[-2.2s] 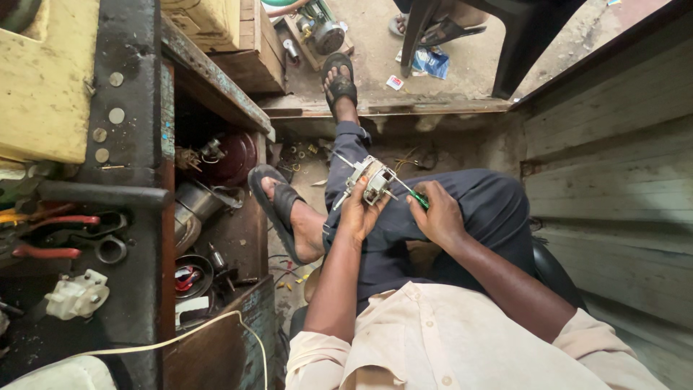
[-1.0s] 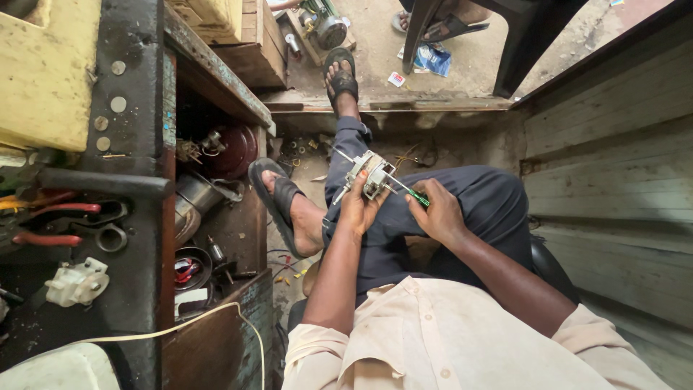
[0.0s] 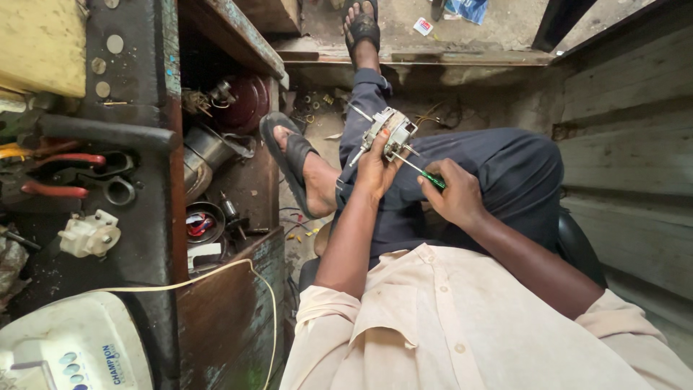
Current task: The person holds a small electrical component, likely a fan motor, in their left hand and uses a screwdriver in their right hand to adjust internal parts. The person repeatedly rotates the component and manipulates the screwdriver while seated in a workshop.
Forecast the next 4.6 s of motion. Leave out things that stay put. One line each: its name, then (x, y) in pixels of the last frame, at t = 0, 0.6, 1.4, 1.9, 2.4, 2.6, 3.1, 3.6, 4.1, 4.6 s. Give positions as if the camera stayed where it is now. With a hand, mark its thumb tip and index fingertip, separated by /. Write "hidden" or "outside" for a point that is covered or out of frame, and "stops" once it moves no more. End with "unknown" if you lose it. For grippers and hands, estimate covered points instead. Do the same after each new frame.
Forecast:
right hand: (422, 178)/(432, 170) (421, 177)/(431, 168) (425, 164)/(429, 165) (417, 173)/(424, 171) (417, 177)/(429, 165) (425, 163)/(426, 158) (416, 172)/(416, 182) (418, 175)/(426, 166) (419, 174)/(418, 179) (417, 172)/(422, 167)

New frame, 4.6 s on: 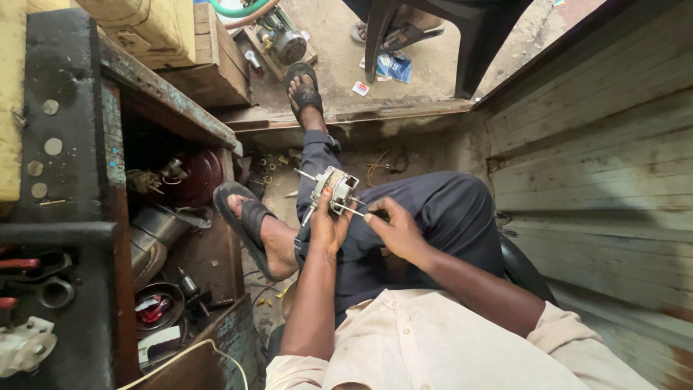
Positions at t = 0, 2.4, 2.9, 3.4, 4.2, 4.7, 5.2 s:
green-handled screwdriver: (364, 216) hidden hidden (391, 235) (361, 182) (383, 213) (383, 214)

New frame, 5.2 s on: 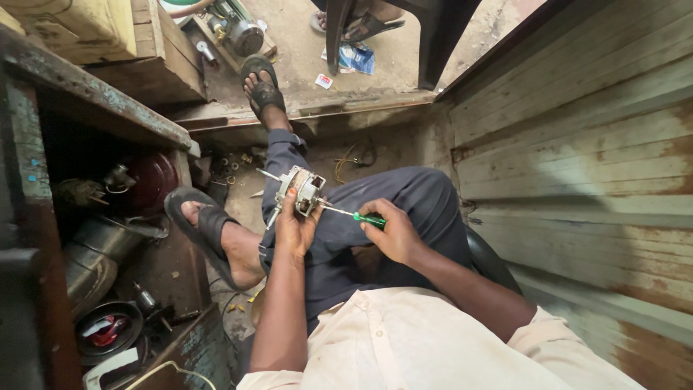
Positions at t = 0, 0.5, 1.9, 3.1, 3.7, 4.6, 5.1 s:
small metal fan motor: (301, 191) (301, 189) (305, 178) (295, 188) (301, 178) stops
green-handled screwdriver: (356, 217) (353, 215) (348, 210) (340, 215) (344, 210) stops
left hand: (291, 191)/(297, 182) (291, 191)/(297, 181) (282, 181)/(305, 166) (271, 191)/(291, 176) (279, 182)/(302, 167) (282, 180)/(306, 166) (285, 178)/(308, 166)
right hand: (364, 225)/(364, 213) (359, 221)/(359, 210) (352, 214)/(355, 206) (340, 219)/(343, 210) (343, 212)/(347, 204) (345, 208)/(347, 191) (347, 215)/(343, 197)

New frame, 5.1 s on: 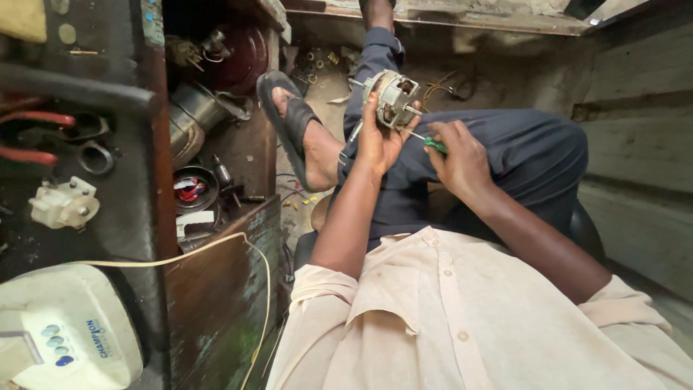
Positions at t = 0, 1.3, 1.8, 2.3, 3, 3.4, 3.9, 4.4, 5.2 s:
left hand: (369, 95)/(396, 88) (380, 97)/(396, 90) (380, 97)/(395, 90) (382, 98)/(397, 92) (384, 100)/(397, 93) (382, 98)/(396, 91) (376, 99)/(389, 90) (354, 95)/(380, 81) (360, 93)/(384, 82)
right hand: (429, 150)/(431, 129) (425, 143)/(429, 133) (425, 142)/(430, 131) (425, 137)/(439, 132) (422, 144)/(441, 130) (423, 141)/(432, 137) (419, 136)/(426, 136) (433, 150)/(438, 140) (423, 148)/(425, 135)

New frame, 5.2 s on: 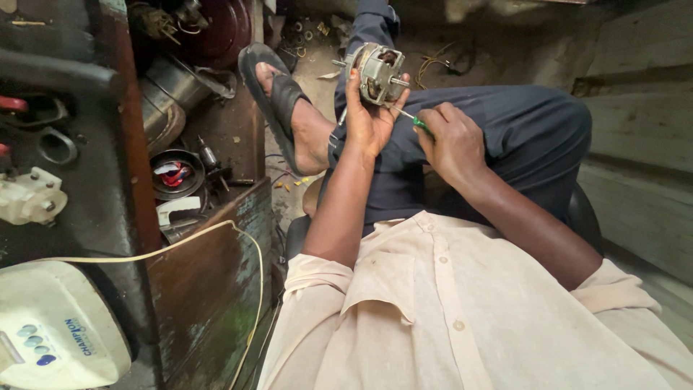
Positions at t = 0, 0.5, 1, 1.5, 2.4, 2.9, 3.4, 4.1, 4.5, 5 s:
small metal fan motor: (377, 75) (375, 75) (369, 77) (373, 81) (375, 75) (375, 69) (375, 55) (348, 88) (86, 237) (63, 204)
green-handled screwdriver: (417, 121) (412, 122) (407, 121) (405, 121) (410, 118) (410, 115) (405, 105) (425, 114) (421, 122) (431, 121)
left hand: (351, 72)/(378, 60) (350, 72)/(376, 60) (343, 77)/(370, 64) (348, 80)/(373, 67) (349, 73)/(380, 58) (348, 73)/(373, 56) (354, 61)/(370, 44) (342, 94)/(348, 70) (174, 244)/outside (72, 220)/outside
right hand: (418, 133)/(421, 119) (417, 133)/(419, 122) (416, 141)/(411, 125) (403, 123)/(415, 123) (411, 127)/(414, 117) (412, 123)/(420, 114) (407, 111)/(416, 105) (426, 121)/(426, 110) (419, 128)/(420, 113) (432, 130)/(436, 113)

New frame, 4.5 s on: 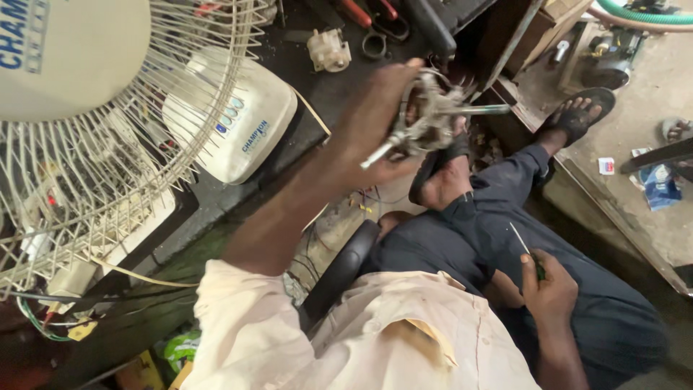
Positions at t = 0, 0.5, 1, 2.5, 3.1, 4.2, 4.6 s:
small metal fan motor: (427, 112) (358, 76) (368, 67) (376, 49) (366, 45) (350, 34) (356, 29)
green-handled screwdriver: (530, 255) (531, 262) (537, 261) (519, 314) (489, 274) (492, 262) (499, 217)
left hand: (421, 157)/(414, 63) (335, 84)/(356, 33) (383, 103)/(368, 45) (373, 90)/(374, 42) (377, 76)/(369, 26) (370, 62)/(350, 4) (378, 47)/outside
right hand: (526, 257)/(534, 250) (526, 267)/(538, 261) (532, 264)/(544, 264) (510, 319)/(524, 310) (481, 286)/(493, 274) (485, 269)/(494, 254) (496, 231)/(504, 213)

